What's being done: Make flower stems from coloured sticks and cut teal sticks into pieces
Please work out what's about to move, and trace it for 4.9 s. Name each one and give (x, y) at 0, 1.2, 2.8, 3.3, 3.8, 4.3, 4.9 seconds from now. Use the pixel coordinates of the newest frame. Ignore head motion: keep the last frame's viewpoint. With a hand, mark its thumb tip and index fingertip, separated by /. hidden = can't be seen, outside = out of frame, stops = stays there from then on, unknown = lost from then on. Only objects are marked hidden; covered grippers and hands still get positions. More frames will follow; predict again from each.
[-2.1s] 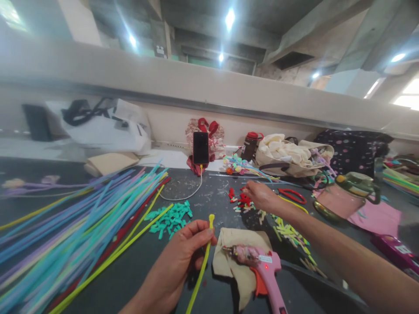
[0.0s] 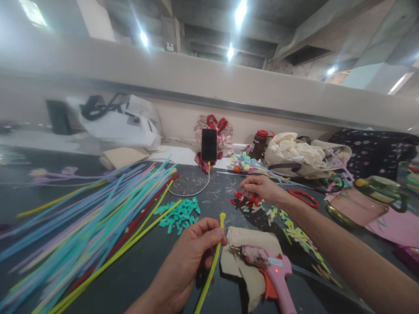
yellow pipe cleaner stem: (213, 266) (211, 277) hidden outside outside hidden outside
short red pipe cleaner piece: hidden (223, 226) outside outside outside outside outside
left hand: (226, 228)/(223, 238) (225, 232)/(221, 240) outside outside outside outside outside
right hand: (245, 188)/(242, 189) (220, 214)/(223, 217) outside outside outside outside outside

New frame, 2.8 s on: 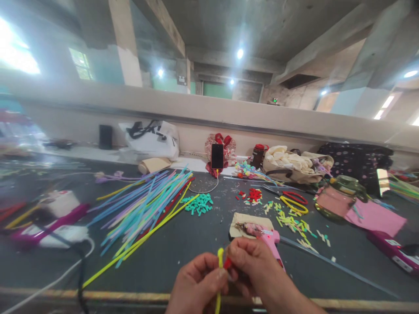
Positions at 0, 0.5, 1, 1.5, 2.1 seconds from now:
yellow pipe cleaner stem: (219, 295) (220, 282) (217, 298) (208, 294) (213, 287)
short red pipe cleaner piece: (227, 263) (226, 248) (233, 264) (236, 254) (241, 255)
left hand: (226, 269)/(221, 275) (227, 258)/(220, 262) (229, 266)/(221, 279) (228, 264)/(224, 279) (236, 263)/(236, 273)
right hand: (229, 244)/(230, 267) (235, 250)/(231, 251) (237, 258)/(236, 265) (241, 253)/(244, 257) (246, 253)/(247, 256)

